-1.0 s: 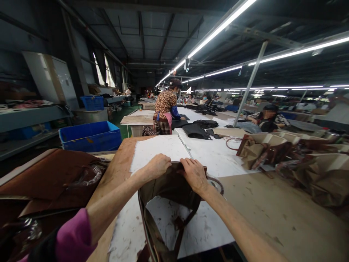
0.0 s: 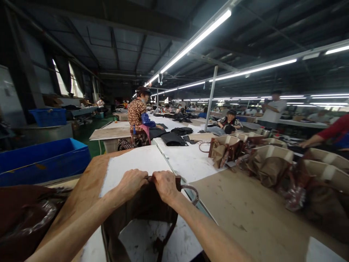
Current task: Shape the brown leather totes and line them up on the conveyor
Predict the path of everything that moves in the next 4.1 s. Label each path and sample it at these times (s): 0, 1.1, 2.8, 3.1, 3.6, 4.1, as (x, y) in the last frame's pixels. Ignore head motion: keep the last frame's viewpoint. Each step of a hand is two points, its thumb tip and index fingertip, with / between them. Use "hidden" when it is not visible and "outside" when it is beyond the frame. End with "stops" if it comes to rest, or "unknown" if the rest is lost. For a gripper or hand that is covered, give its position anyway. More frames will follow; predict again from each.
brown leather tote with olive lining: (141, 217) (142, 232) (167, 239) (167, 231) (158, 230) (158, 231)
left hand: (145, 181)/(144, 183) (154, 187)/(152, 190) (113, 222)/(119, 219) (120, 205)/(125, 204) (125, 201)/(129, 201) (125, 203)/(129, 201)
right hand: (151, 177)/(154, 181) (176, 201)/(183, 213) (178, 189)/(180, 192) (182, 183)/(183, 185) (169, 185)/(167, 178) (152, 183)/(153, 185)

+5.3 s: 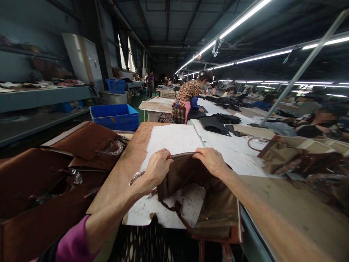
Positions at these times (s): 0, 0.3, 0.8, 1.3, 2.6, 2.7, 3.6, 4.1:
left hand: (171, 161)/(170, 163) (171, 161)/(170, 163) (170, 161)/(169, 159) (174, 158)/(176, 158) (184, 160)/(189, 161) (185, 159)/(190, 161) (196, 155)/(193, 160) (200, 154)/(197, 157)
right hand: (194, 155)/(195, 158) (193, 155)/(197, 159) (193, 154)/(198, 160) (193, 154)/(198, 159) (209, 164)/(209, 159) (206, 163)/(206, 158) (204, 158)/(205, 161) (207, 158)/(207, 160)

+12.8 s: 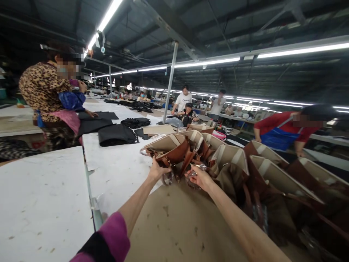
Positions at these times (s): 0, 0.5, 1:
brown leather tote with strap clasp: (167, 159) (140, 193) hidden
brown leather tote with wrapped handles: (194, 151) (188, 171) (160, 221)
right hand: (191, 166)/(191, 170) (185, 182)/(185, 188) outside

